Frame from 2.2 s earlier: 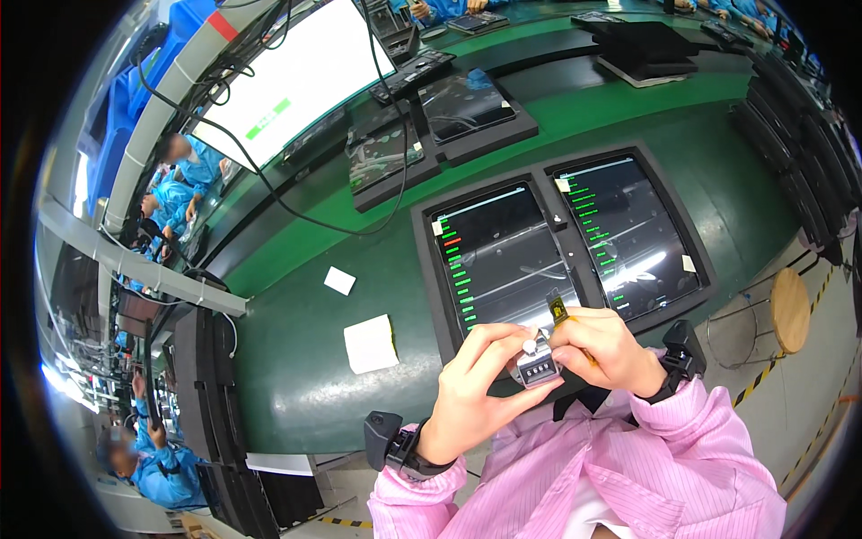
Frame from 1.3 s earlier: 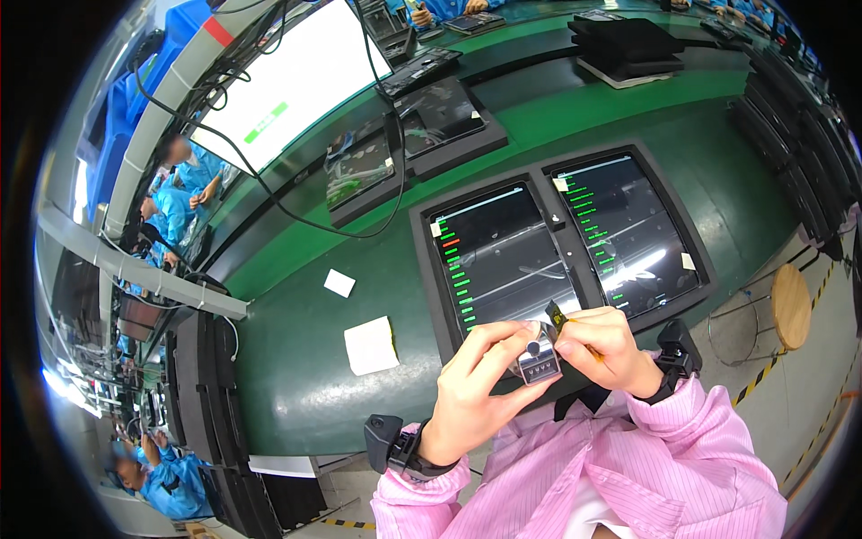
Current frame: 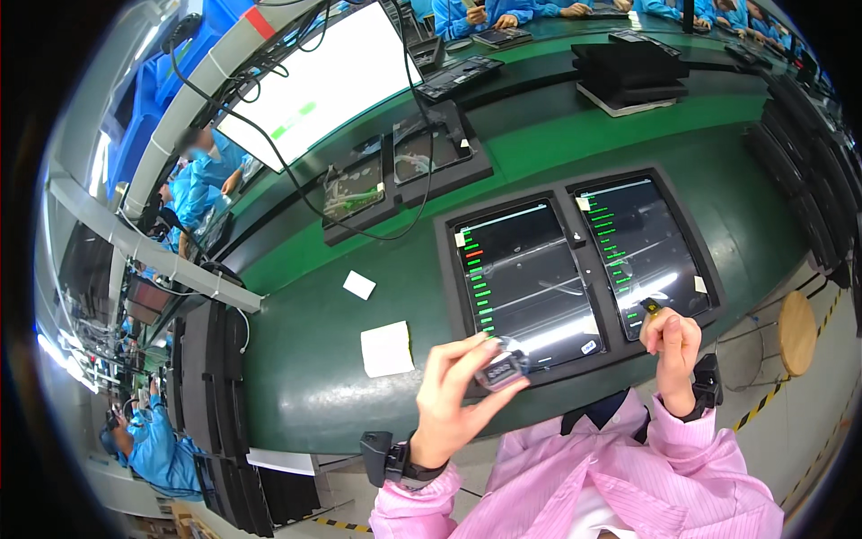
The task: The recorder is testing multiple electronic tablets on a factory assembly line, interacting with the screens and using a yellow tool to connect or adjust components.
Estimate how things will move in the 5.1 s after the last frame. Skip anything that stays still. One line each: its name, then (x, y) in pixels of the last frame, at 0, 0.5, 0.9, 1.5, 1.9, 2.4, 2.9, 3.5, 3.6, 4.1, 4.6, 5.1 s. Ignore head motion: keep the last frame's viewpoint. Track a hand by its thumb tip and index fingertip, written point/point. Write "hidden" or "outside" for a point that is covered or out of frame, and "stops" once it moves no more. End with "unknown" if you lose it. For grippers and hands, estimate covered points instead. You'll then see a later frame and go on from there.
metal tally counter: (500, 367) (393, 345) stops
yellow USB test dongle: (652, 307) (697, 316) (686, 316) (690, 339) (710, 329) (731, 307) (743, 325) (623, 406) (609, 401) (603, 384) stops
black tablet with white label: (528, 290) (528, 290) (528, 290) (531, 296) (542, 319) (534, 311) stops
black tablet: (644, 256) (644, 256) (644, 256) (644, 256) (644, 256) (644, 256) (642, 258) (658, 290) stops
left hand: (516, 384)/(488, 342) (395, 356)/(359, 309) (590, 294)/(596, 278) (572, 305)/(552, 293) (599, 296)/(586, 297) (602, 252)/(581, 247) (588, 232)/(597, 235) (587, 338)/(591, 310) (559, 370)/(566, 342) (544, 394)/(558, 377) (583, 396)/(588, 375) (604, 389)/(616, 367)
right hand: (673, 315)/(648, 345) (695, 323)/(684, 343) (685, 331)/(669, 348) (677, 337)/(685, 312) (701, 332)/(706, 309) (723, 309)/(721, 295) (737, 332)/(721, 337) (622, 417)/(608, 428) (607, 412)/(592, 423) (600, 390)/(582, 402) (634, 415)/(622, 405) (712, 379)/(705, 376)

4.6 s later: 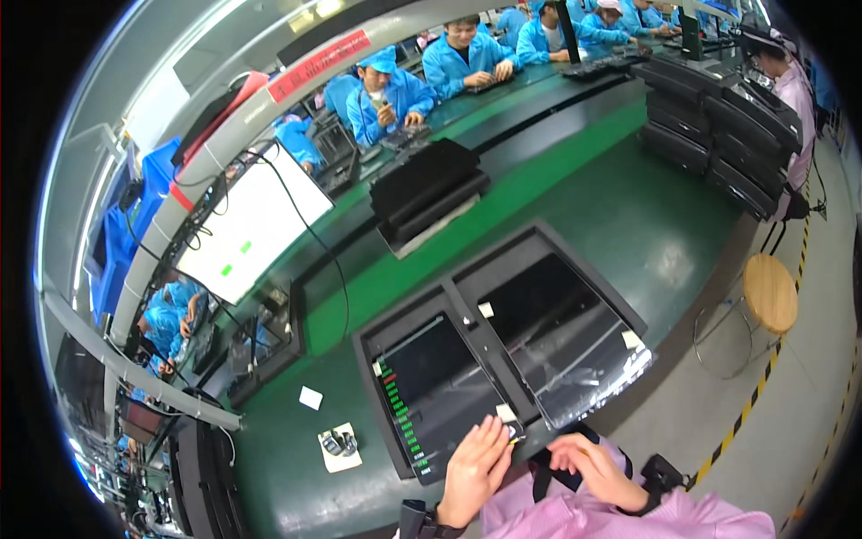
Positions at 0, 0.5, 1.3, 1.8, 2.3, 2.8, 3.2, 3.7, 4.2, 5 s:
yellow USB test dongle: hidden (640, 400) (646, 367) (646, 367) (640, 361) stops
left hand: (510, 448)/(507, 428) (519, 438)/(520, 415) (614, 377)/(618, 355) (612, 378)/(617, 356) (612, 377)/(617, 353) (631, 368)/(630, 350) (617, 368)/(605, 340) (404, 369)/(400, 350) (381, 432)/(380, 407) (400, 458)/(402, 443)
right hand: (567, 454)/(553, 448) (653, 391)/(646, 392) (644, 376)/(648, 372) (644, 376)/(649, 374) (638, 369)/(640, 364) (644, 356)/(638, 357) (598, 288)/(603, 271) (557, 277)/(566, 254) (579, 264)/(577, 256) (601, 305)/(588, 304)

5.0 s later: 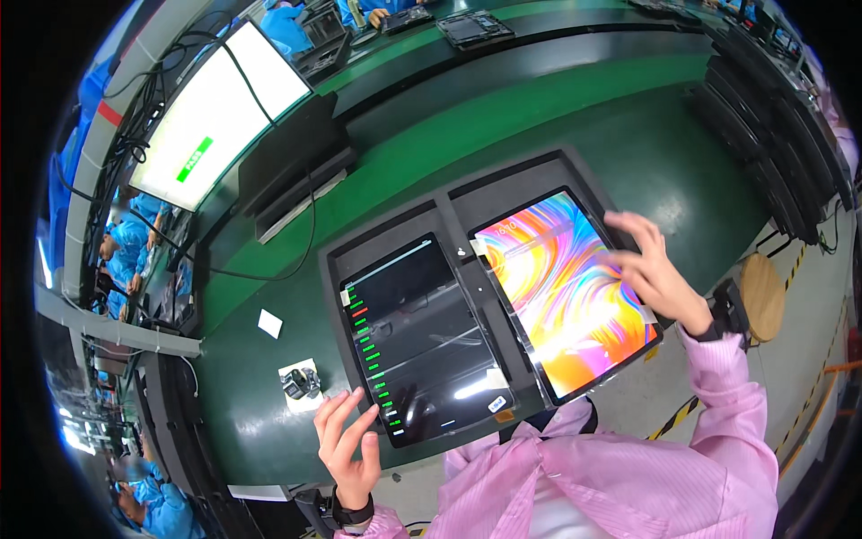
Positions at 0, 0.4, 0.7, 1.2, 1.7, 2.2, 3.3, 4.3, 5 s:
left hand: (372, 433)/(373, 413) (368, 434)/(369, 414) (376, 439)/(376, 417) (380, 438)/(382, 415) (363, 452)/(373, 416) (352, 428)/(369, 401) (365, 447)/(375, 418) (380, 436)/(391, 406) (379, 462)/(387, 418)
right hand: (624, 278)/(607, 272) (618, 364)/(596, 340) (601, 390)/(585, 354) (597, 484)/(570, 480) outside outside (622, 405)/(629, 388) (520, 404)/(515, 402) (517, 401)/(512, 400)

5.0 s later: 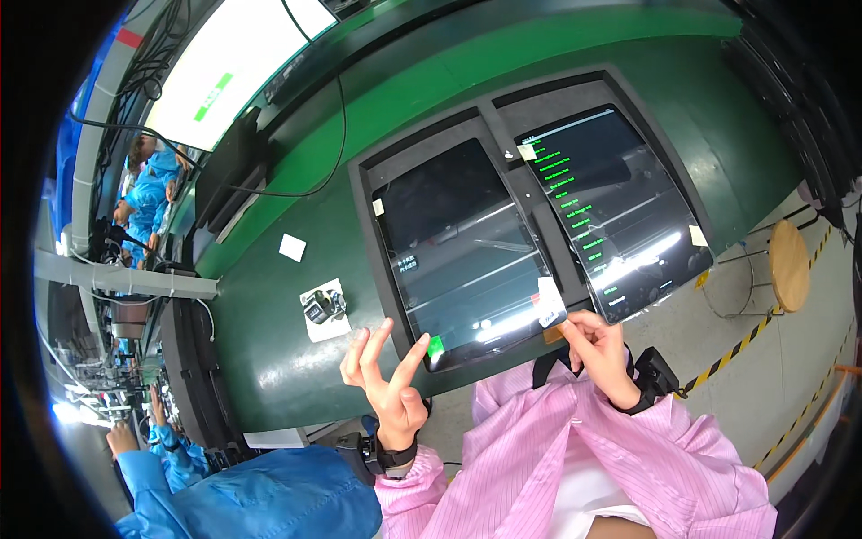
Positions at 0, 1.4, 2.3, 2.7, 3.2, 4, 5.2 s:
left hand: (414, 387)/(423, 339) (543, 338)/(551, 305) (533, 336)/(530, 288) (443, 325)/(443, 293) (396, 355)/(412, 327) (412, 361)/(427, 328) (427, 365)/(434, 323)
right hand: (563, 326)/(557, 326) (563, 326)/(555, 326) (565, 322)/(557, 325) (571, 325)/(563, 325) (574, 324)/(566, 328) (570, 327)/(565, 324) (665, 302)/(651, 312)

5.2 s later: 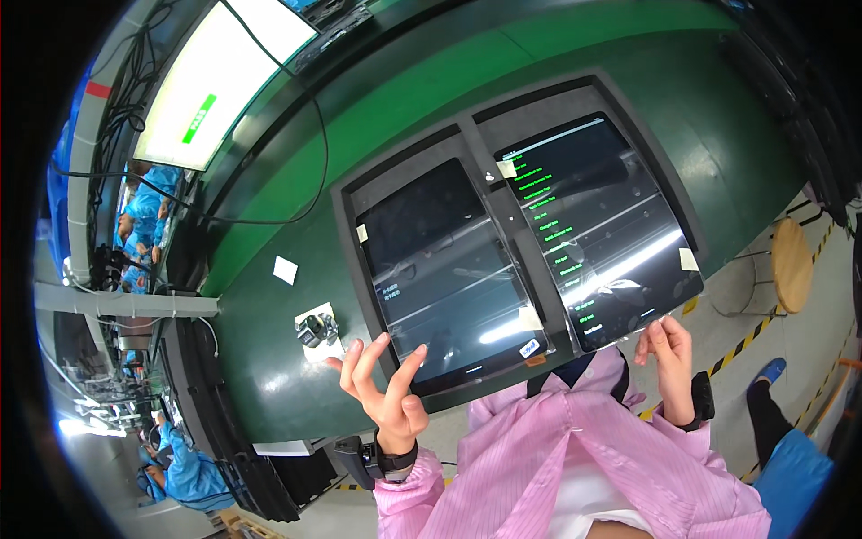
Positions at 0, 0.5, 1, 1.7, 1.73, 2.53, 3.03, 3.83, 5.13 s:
yellow USB test dongle: (690, 306) (690, 306) (690, 306) (690, 306) (690, 306) (690, 306) (690, 306) (690, 306) (672, 353)
left hand: (410, 395)/(418, 350) (378, 399)/(389, 359) (398, 200)/(401, 183) (461, 346)/(485, 325) (462, 357)/(485, 330) (467, 380)/(477, 329) (424, 306)/(429, 276) (462, 293)/(470, 262) (598, 333)/(609, 289)
right hand: (656, 321)/(642, 331) (604, 448)/(585, 440) (603, 136)/(591, 119) (679, 245)/(673, 241) (697, 249)/(684, 242) (680, 280)/(681, 244) (689, 230)/(685, 228) (676, 215)/(669, 225) (671, 358)/(675, 369)

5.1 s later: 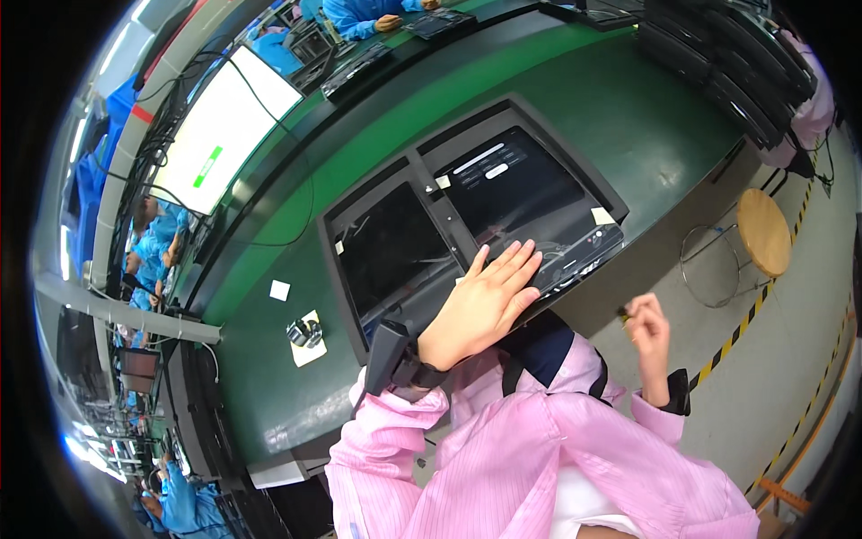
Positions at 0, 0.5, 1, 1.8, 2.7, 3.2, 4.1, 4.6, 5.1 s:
yellow USB test dongle: hidden (480, 328) (555, 349) hidden (583, 88) (598, 153) (573, 156) (605, 152) (540, 20)
yellow USB test dongle: (625, 315) (513, 336) (586, 347) hidden (583, 129) (588, 154) (594, 194) (628, 185) (562, 40)
black tablet with white label: (397, 263) (397, 263) (401, 266) hidden outside outside stops
black tablet: (529, 209) (529, 209) (529, 209) (529, 209) (529, 209) (529, 209) (529, 209) (509, 189) (462, 50)
black foam two-slot tray: (458, 232) (458, 232) (458, 232) (458, 232) (458, 232) (458, 232) (441, 225) (454, 223) (414, 82)
left hand: (531, 294)/(537, 257) (451, 327)/(446, 284) (432, 332)/(443, 289) unknown
right hand: (624, 321)/(634, 332) (488, 337)/(487, 325) (553, 353)/(549, 370) outside (583, 123)/(574, 131) (599, 189)/(590, 196) (583, 185)/(571, 172) (615, 173)/(612, 193) (553, 37)/(551, 52)

